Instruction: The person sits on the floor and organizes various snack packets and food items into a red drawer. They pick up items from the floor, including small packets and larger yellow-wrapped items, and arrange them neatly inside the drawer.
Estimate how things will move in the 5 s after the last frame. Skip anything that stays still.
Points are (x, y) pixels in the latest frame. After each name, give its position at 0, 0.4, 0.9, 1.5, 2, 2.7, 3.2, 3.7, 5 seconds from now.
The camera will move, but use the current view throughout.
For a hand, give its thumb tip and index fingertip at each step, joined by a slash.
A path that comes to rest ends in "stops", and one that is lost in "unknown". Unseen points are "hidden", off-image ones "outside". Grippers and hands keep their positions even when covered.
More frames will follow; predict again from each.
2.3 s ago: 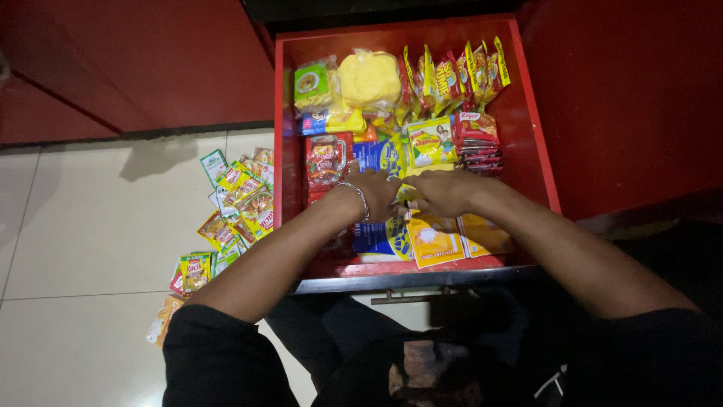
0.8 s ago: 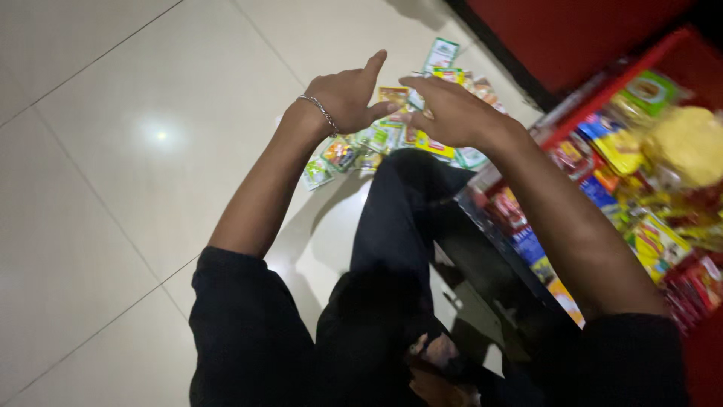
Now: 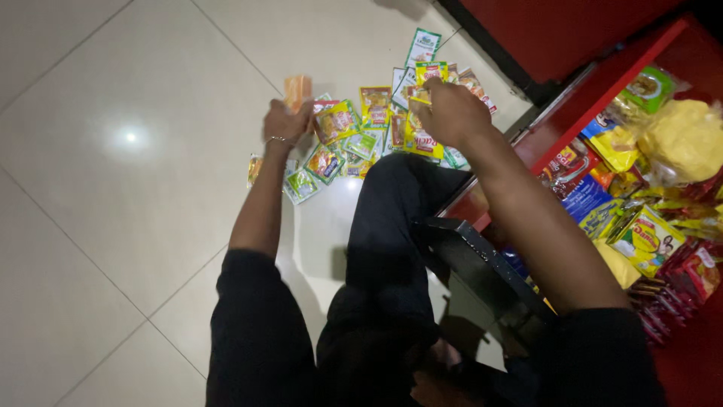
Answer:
orange and white gelatin box: (297, 93) (451, 66) (586, 96) outside outside (703, 178) outside (680, 371) (704, 364)
left hand: (315, 105)/(285, 113) (398, 47)/(408, 56) (452, 78)/(452, 77) outside outside (645, 197)/(655, 146) (655, 318)/(699, 283) (661, 346)/(680, 329) (598, 290)/(616, 272)
right hand: (411, 106)/(427, 83) (442, 57)/(459, 40) (570, 96)/(587, 66) outside outside outside outside outside outside

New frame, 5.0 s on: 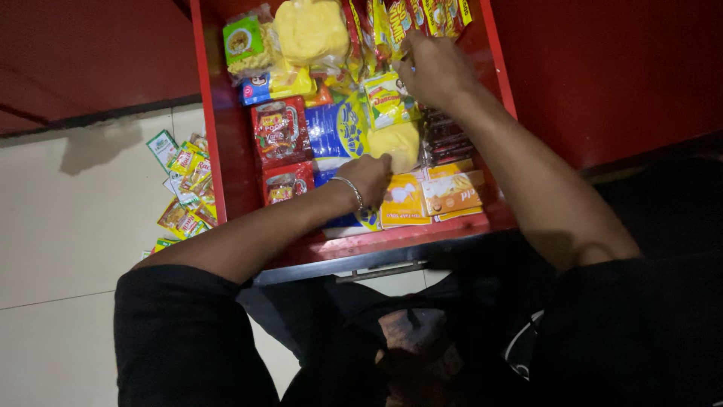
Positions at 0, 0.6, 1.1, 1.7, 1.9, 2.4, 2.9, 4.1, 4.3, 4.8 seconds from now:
left hand: (384, 193)/(380, 171) (372, 160)/(367, 136) (320, 140)/(317, 94) (334, 147)/(311, 79) (342, 198)/(341, 152) (341, 195)/(334, 168) (340, 168)/(346, 134) (340, 166)/(344, 137) (330, 155)/(331, 123) (179, 181)/(158, 153)
right hand: (397, 65)/(408, 49) (386, 93)/(399, 80) (356, 132)/(344, 87) (359, 139)/(348, 90) (373, 185)/(363, 159) (364, 211)/(363, 189) (363, 183)/(351, 140) (358, 184)/(350, 143) (360, 189)/(351, 157) (251, 191)/(221, 145)

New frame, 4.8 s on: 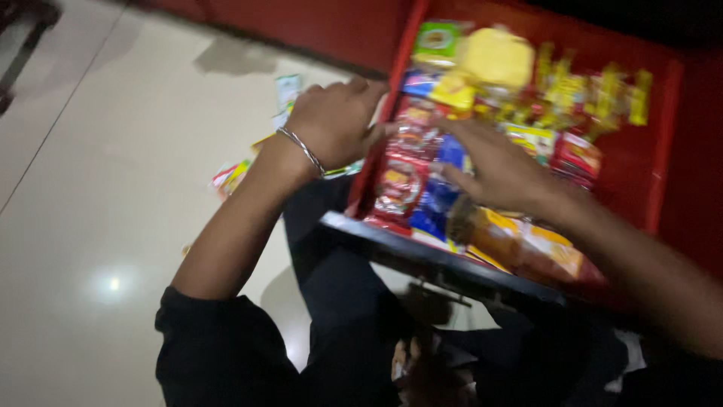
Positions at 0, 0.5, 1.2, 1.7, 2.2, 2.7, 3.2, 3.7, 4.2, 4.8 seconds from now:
yellow Racik seasoning packet: (329, 144) (329, 144) (314, 166) (300, 149) (295, 135) (289, 105) (296, 101) (297, 101) (298, 97) (295, 95)
yellow Racik seasoning packet: (316, 109) (316, 109) (316, 109) (316, 109) (316, 109) (308, 133) (294, 125) (304, 126) (310, 123) hidden
left hand: (384, 130)/(379, 96) (266, 159)/(250, 130) (304, 165)/(296, 172) (280, 140)/(283, 129) (241, 184)/(226, 175) (309, 154)/(297, 137) (289, 138)/(274, 139) (288, 113)/(288, 121) (297, 110)/(302, 115) (332, 99)/(342, 108)
right hand: (437, 173)/(437, 120) (282, 185)/(261, 144) (308, 173)/(317, 154) (294, 150)/(299, 124) (298, 133)/(300, 122) (308, 112)/(310, 99) (310, 108)/(313, 97) (311, 109)/(315, 98) (312, 105)/(315, 93) (319, 108)/(314, 92)

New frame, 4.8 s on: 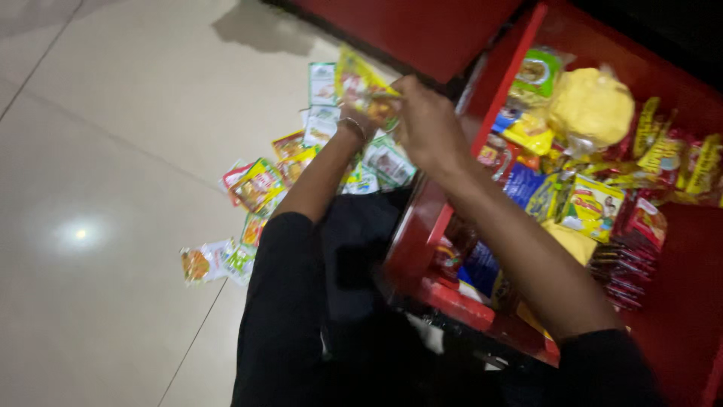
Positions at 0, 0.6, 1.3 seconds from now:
yellow Racik seasoning packet: (367, 88) (370, 89) (551, 112)
white fried rice seasoning packet: (371, 100) (401, 52) (696, 198)
left hand: (380, 91)/(388, 102) (347, 62)/(348, 59) (389, 74)/(397, 52)
right hand: (400, 109)/(399, 90) (402, 107)/(398, 89) (590, 131)/(597, 118)

